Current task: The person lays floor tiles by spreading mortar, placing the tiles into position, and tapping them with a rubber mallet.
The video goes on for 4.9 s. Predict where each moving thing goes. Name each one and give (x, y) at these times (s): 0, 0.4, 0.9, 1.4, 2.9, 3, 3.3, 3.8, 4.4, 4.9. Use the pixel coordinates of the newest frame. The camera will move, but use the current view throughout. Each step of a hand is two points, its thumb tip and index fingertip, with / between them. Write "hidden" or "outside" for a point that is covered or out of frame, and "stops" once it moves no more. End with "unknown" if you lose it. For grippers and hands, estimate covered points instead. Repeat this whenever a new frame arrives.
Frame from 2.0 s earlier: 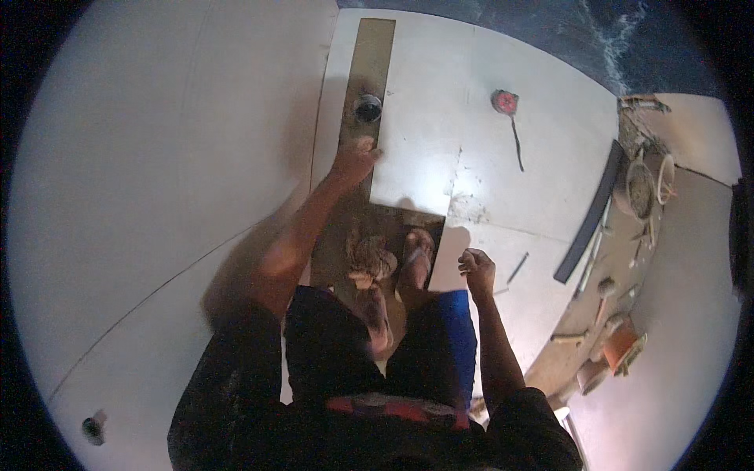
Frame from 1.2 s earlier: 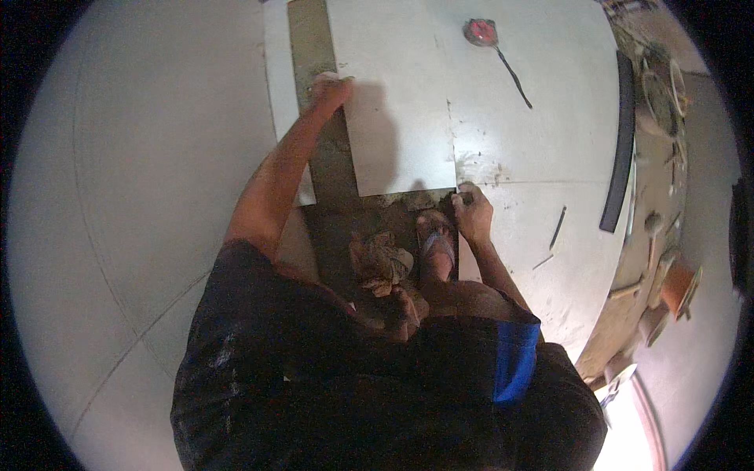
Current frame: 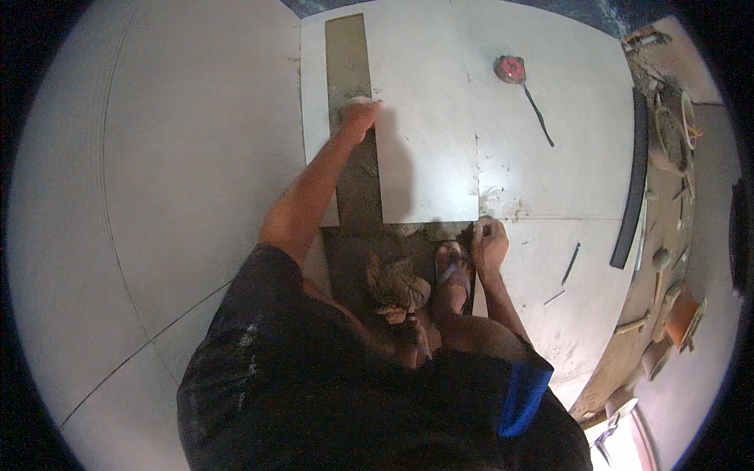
white floor tile with slot cut-out: (403, 100) (389, 98) (388, 98) (396, 95) (399, 119) (398, 118) (399, 118) (398, 103) (392, 98) (382, 99)

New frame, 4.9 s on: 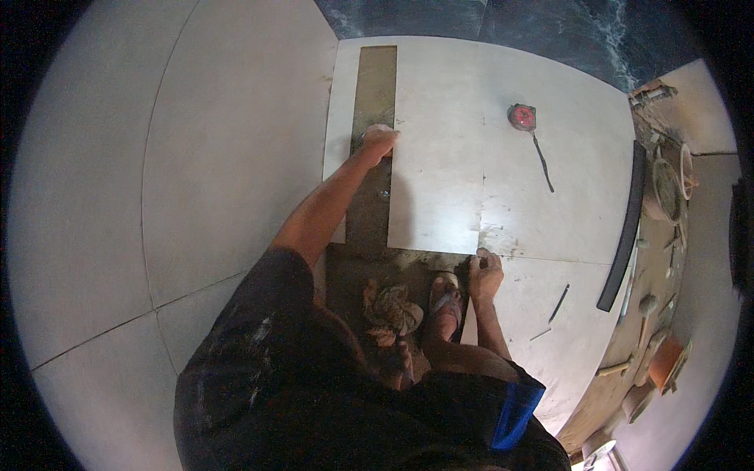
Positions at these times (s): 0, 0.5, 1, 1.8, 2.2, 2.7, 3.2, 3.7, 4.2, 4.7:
white floor tile with slot cut-out: (417, 133) (425, 140) (430, 142) (429, 150) (430, 151) (430, 151) (429, 147) (434, 134) (430, 135) (421, 128)
left hand: (399, 136)/(398, 139) (400, 123)/(402, 129) (409, 130)/(406, 132) (405, 136)/(401, 137) (406, 135)/(397, 141) (406, 137)/(398, 140) (413, 137)/(399, 119) (409, 136)/(396, 119) (417, 138)/(405, 123) (408, 130)/(402, 124)

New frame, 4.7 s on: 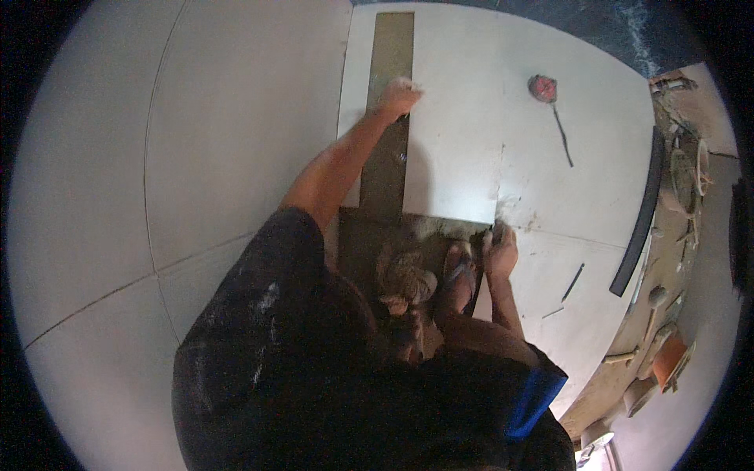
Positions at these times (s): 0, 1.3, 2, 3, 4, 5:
white floor tile with slot cut-out: (435, 94) (445, 108) (457, 111) (419, 92) (443, 101) (444, 103)
left hand: (421, 96)/(414, 90) (427, 93)/(424, 97) (433, 111)/(431, 103) (416, 103)/(415, 103) (421, 98)/(421, 102) (420, 96)/(420, 104)

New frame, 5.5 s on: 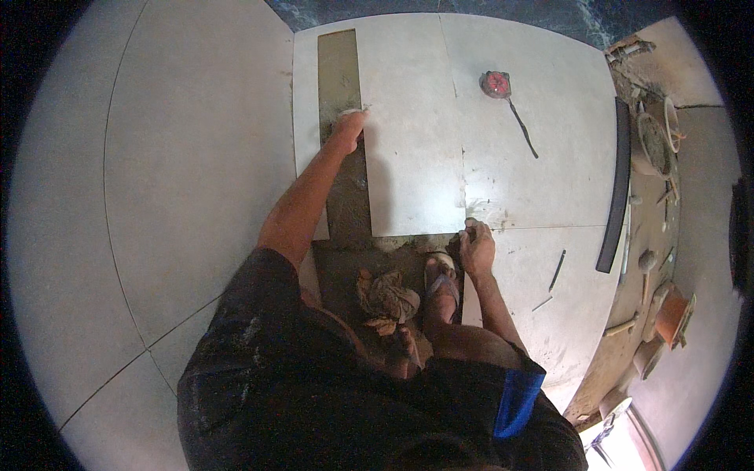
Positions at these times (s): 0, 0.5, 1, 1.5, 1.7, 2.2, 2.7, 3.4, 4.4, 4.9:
left hand: (367, 110)/(369, 119) (372, 113)/(372, 117) (375, 116)/(376, 117) (355, 108)/(360, 115) (363, 108)/(367, 114) (355, 109)/(353, 111) (366, 110)/(368, 113) (356, 80)/(352, 88) (362, 87)/(348, 92) (364, 81)/(352, 90)

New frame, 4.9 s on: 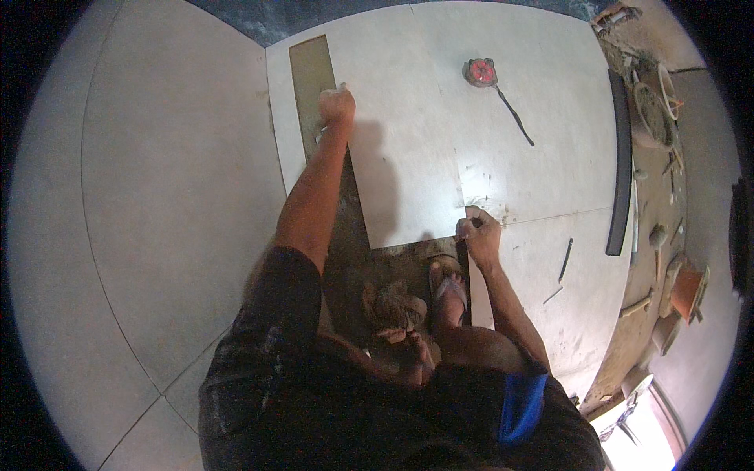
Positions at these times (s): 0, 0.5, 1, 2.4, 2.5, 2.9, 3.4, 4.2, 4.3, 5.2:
white floor tile with slot cut-out: (375, 113) (377, 120) (380, 122) stops
left hand: (347, 87)/(337, 97) (425, 182)/(415, 141) (431, 239)/(449, 200) (429, 239)/(447, 205) (429, 238)/(447, 206) unknown
right hand: (465, 220)/(463, 219) (465, 220)/(465, 214) (474, 216)/(473, 210) (468, 227)/(467, 227) (467, 227)/(467, 227) (468, 226)/(468, 227) (466, 229)/(469, 227) (465, 234)/(468, 230) (464, 234)/(468, 229) (469, 239)/(473, 235)

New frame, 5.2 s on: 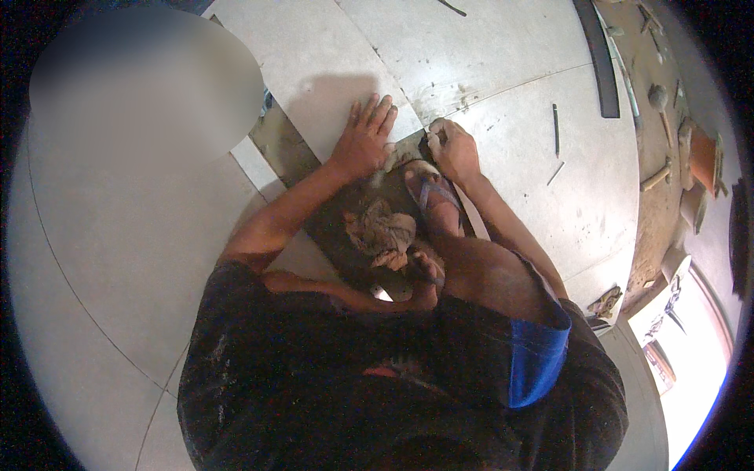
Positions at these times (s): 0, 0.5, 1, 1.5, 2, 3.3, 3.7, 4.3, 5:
right hand: (433, 136)/(437, 130) (435, 146)/(438, 141) (430, 149)/(432, 143) (432, 148)/(433, 139) (445, 125)/(449, 123) (427, 128)/(428, 120) stops

